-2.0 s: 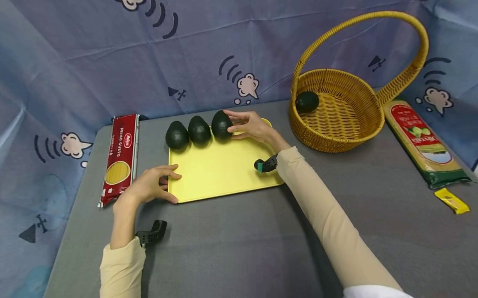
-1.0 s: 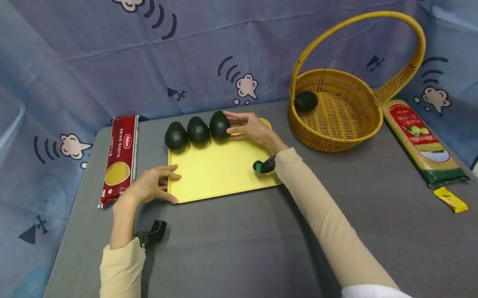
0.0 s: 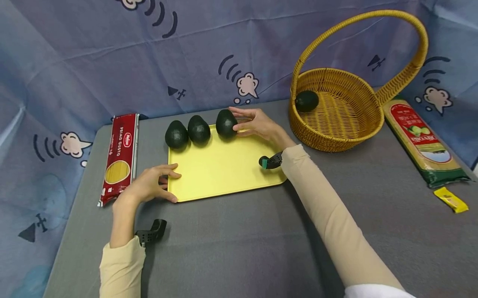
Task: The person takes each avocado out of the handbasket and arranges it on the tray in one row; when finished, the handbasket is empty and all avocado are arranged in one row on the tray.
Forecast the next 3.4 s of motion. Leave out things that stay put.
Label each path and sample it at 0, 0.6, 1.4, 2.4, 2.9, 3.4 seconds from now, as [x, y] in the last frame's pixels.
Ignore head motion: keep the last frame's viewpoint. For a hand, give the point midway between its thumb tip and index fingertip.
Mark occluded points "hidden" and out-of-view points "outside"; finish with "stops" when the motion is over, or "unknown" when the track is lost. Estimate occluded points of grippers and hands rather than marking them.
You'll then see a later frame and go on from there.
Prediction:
right hand: [240, 119] [236, 121] [236, 120] [325, 106] [333, 89] [322, 93]

